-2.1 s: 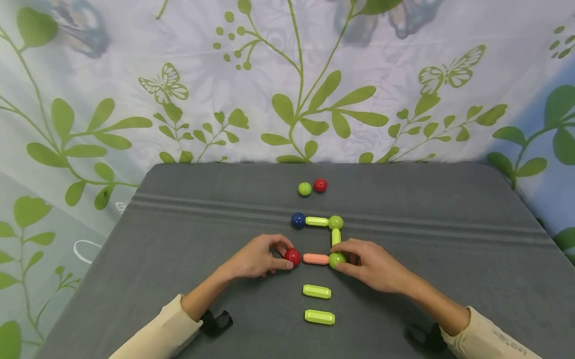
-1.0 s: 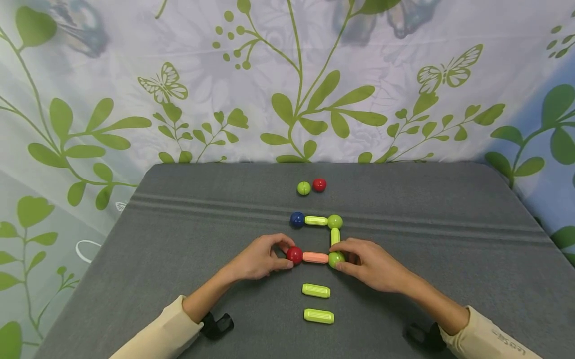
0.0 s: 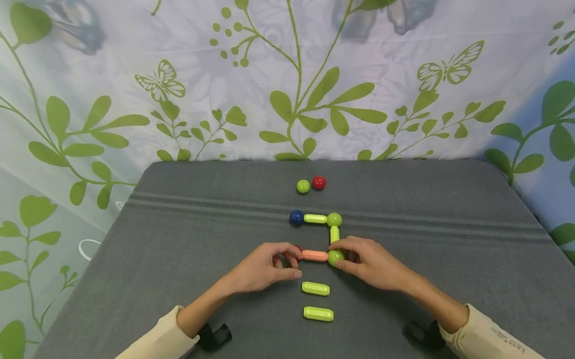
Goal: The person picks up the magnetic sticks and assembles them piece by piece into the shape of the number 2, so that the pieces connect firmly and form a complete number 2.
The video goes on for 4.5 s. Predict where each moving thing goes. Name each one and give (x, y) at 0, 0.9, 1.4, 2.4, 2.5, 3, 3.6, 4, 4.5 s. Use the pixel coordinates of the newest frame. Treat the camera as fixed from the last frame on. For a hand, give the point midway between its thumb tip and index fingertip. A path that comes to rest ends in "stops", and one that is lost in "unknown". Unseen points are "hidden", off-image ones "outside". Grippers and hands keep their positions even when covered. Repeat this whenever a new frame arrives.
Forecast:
lime green magnetic stick: (315, 288) (315, 286) (293, 289) (284, 270) (285, 270) (292, 274) stops
left hand: (306, 269) (315, 292) (293, 293) (292, 266) (293, 266) (301, 270) (299, 270) (298, 268) (299, 249)

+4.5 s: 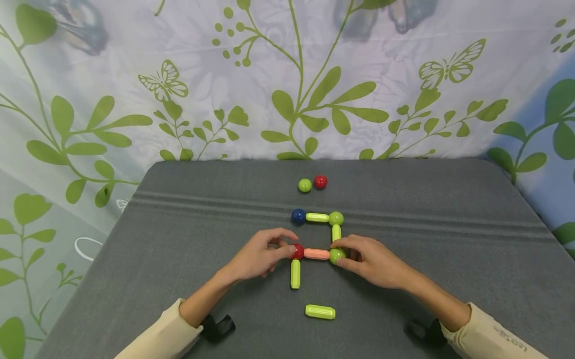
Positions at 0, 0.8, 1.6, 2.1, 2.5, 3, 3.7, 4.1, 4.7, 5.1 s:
green magnetic ball: (305, 185) (305, 185) (305, 184) (304, 185) (303, 185) (292, 180) (286, 234) (288, 267) (294, 300) (294, 299)
left hand: (301, 247) (302, 190) (311, 184) (310, 184) (308, 184) (297, 179) (291, 233) (294, 269) (301, 303) (302, 301)

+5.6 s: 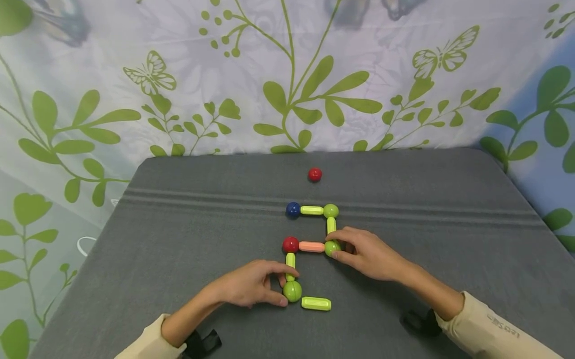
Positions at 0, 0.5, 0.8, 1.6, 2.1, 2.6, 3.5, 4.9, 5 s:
lime green magnetic stick: (316, 303) (316, 303) (316, 301) (313, 301) (311, 303) (311, 303) (311, 303) (312, 291) (312, 291)
right hand: (332, 250) (332, 249) (331, 249) (332, 249) (332, 249) (332, 249) (316, 306) (320, 293) (319, 291)

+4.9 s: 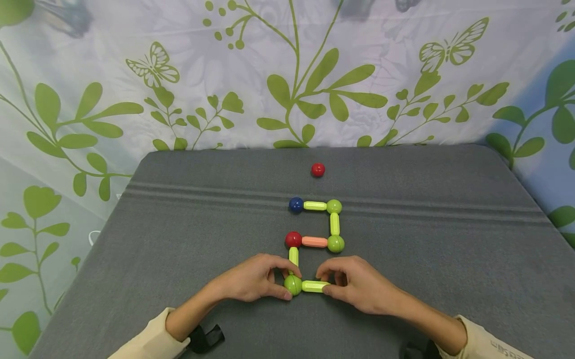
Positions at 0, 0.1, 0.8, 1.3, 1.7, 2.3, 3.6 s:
red magnetic ball: (318, 170) (318, 170) (318, 170) (317, 171) (317, 170) (324, 171) (343, 289)
right hand: (323, 288) (323, 287) (327, 188) (323, 165) (322, 168) (328, 171) (347, 295)

